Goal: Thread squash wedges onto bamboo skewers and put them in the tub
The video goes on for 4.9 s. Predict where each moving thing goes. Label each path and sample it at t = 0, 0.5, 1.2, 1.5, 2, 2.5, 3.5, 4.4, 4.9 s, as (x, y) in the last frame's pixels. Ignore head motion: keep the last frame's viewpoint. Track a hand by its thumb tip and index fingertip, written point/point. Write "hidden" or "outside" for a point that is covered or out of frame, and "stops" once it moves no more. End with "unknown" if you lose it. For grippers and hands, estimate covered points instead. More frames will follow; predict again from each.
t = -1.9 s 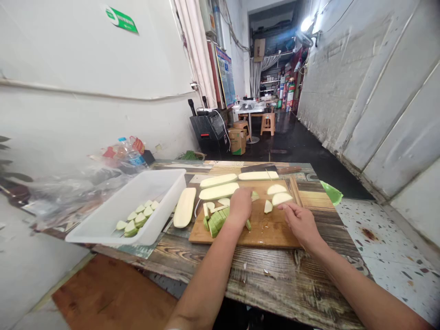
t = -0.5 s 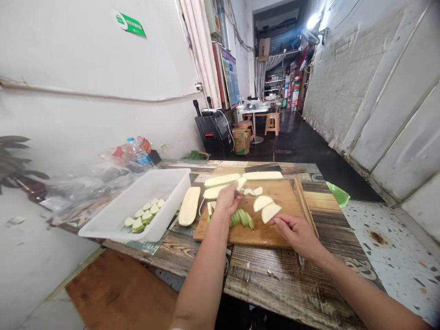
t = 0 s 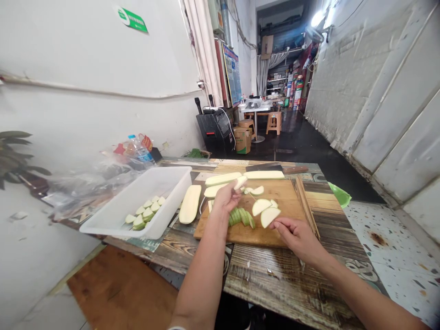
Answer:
bamboo skewer with squash wedges: (264, 210) (265, 212) (263, 211) (264, 210) (265, 206) (271, 195) (286, 187) (261, 205) (262, 205)
squash wedge: (241, 182) (243, 184) (247, 185) (250, 185) (254, 188) (265, 185) (283, 176) (255, 196) (256, 196)
left hand: (239, 181)/(242, 179) (243, 182)/(245, 184) (245, 181)/(246, 182) (246, 182)/(247, 182) (250, 185)/(252, 186) (252, 184)/(255, 181) (261, 188)/(261, 187) (239, 181)/(241, 180) (242, 181)/(243, 181)
right hand: (275, 225)/(269, 231) (274, 226)/(270, 233) (271, 226)/(265, 232) (271, 224)/(266, 231) (270, 221)/(266, 225) (280, 213)/(275, 215) (291, 204)/(285, 208) (273, 224)/(269, 230) (273, 225)/(269, 231)

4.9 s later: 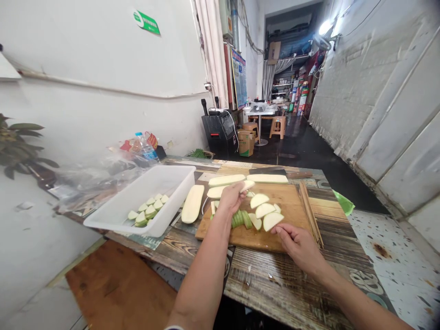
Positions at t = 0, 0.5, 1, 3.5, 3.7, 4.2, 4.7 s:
bamboo skewer with squash wedges: (265, 209) (267, 208) (267, 207) (149, 215) stops
squash wedge: (259, 200) (262, 199) (263, 198) (157, 206) stops
squash wedge: (247, 184) (254, 188) (257, 189) (164, 202) (164, 202) hidden hidden
left hand: (245, 184)/(247, 183) (254, 186)/(254, 186) (256, 187)/(256, 188) unknown

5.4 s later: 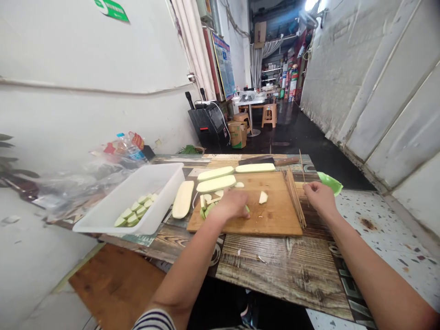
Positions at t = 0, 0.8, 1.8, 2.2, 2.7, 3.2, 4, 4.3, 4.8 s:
bamboo skewer: (302, 171) (257, 179) (257, 189) (254, 192) (254, 192) (254, 191) (254, 193) (253, 192) (258, 192)
squash wedge: (246, 210) (249, 182) (246, 179) (243, 178) (244, 179) (244, 179) (247, 180) stops
left hand: (249, 218)/(247, 206) (251, 174)/(255, 173) (249, 176)/(247, 177) (241, 174)/(243, 175) (241, 175)/(244, 175) (242, 175)/(244, 175) (245, 176)/(247, 176) stops
right hand: (305, 185)/(305, 192) (271, 203)/(268, 200) (270, 206)/(265, 202) (266, 209)/(261, 204) (266, 209)/(261, 207) (266, 209)/(260, 207) (262, 206)/(259, 211) (263, 203)/(260, 209) (268, 206)/(263, 202)

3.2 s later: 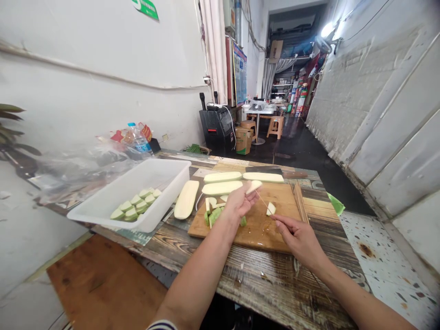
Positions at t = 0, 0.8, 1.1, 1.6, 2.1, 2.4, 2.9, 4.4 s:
squash wedge: (254, 187) (257, 189) (257, 189) (260, 190) (260, 189) (261, 189) (262, 191) (267, 192)
left hand: (252, 182)/(254, 183) (255, 185)/(256, 185) (254, 184)/(256, 184) (258, 185)/(259, 185) (257, 185)/(259, 184) (258, 185)/(260, 185) (259, 186)/(262, 185) (263, 187)/(264, 188)
right hand: (277, 222)/(269, 219) (273, 219)/(268, 224) (275, 216)/(270, 222) (277, 219)/(271, 214) (276, 214)/(273, 220) (275, 217)/(271, 219) (278, 213)/(272, 217) unknown

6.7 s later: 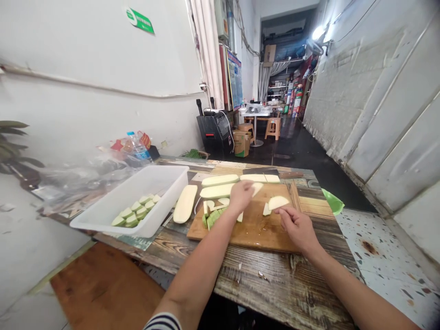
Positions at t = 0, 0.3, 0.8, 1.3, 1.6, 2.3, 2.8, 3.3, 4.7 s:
bamboo skewer: (274, 194) (259, 201) (258, 202) (259, 200) (259, 201) (258, 200) (259, 202) (259, 201) (263, 199)
squash wedge: (278, 203) (269, 212) (268, 214) (268, 214) (268, 214) (264, 210) (266, 213) (265, 210) (270, 212)
squash wedge: (256, 189) (246, 183) (246, 183) (247, 183) (248, 183) (248, 186) (249, 187) (250, 187) (251, 181)
left hand: (255, 188)/(256, 183) (248, 180)/(246, 180) (244, 181)/(245, 179) (245, 181)/(246, 179) (246, 181)/(247, 180) (246, 179)/(247, 181) (248, 182)/(247, 182) (248, 180)/(250, 181) (251, 180)/(251, 180)
right hand: (279, 212)/(273, 214) (272, 221)/(266, 223) (272, 222)/(264, 224) (271, 222)/(264, 224) (271, 221)/(266, 225) (270, 217)/(264, 222) (271, 221)/(266, 222) (269, 216)/(265, 221) (272, 222)/(265, 222)

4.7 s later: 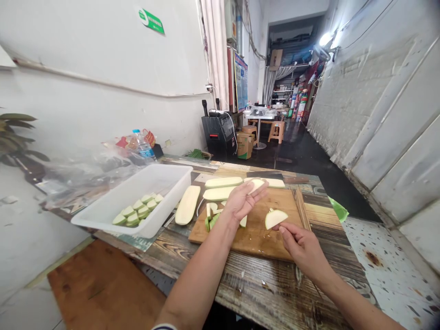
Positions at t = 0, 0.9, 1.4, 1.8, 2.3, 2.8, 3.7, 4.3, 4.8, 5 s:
bamboo skewer: (269, 204) (269, 205) (270, 206) (273, 206) (276, 205) (281, 202) (275, 203) (266, 210) (280, 199) (286, 197)
squash wedge: (276, 218) (276, 217) (276, 217) (277, 215) (279, 212) (284, 208) (279, 212) (272, 219) (284, 208) (288, 204)
squash wedge: (256, 185) (258, 188) (261, 190) (267, 194) (274, 198) (278, 196) (273, 199) (264, 208) (278, 195) (284, 191)
squash wedge: (243, 221) hidden hidden hidden hidden (244, 220) (258, 190) (249, 188) (258, 213) (272, 216)
left hand: (256, 184)/(257, 184) (256, 182)/(260, 182) (260, 186)/(265, 186) (265, 189)/(269, 191) (271, 189)/(280, 192) (241, 226)/(250, 213) (256, 188)/(256, 188) (246, 186)/(246, 186) (255, 207)/(258, 207) (274, 204)/(277, 201)
right hand: (278, 229)/(270, 229) (279, 227)/(272, 229) (278, 227)/(272, 228) (280, 225)/(273, 227) (282, 221)/(276, 223) (287, 218)/(279, 218) (283, 223)/(276, 223) (276, 228)/(268, 229) (286, 216)/(279, 216) (288, 214)/(281, 215)

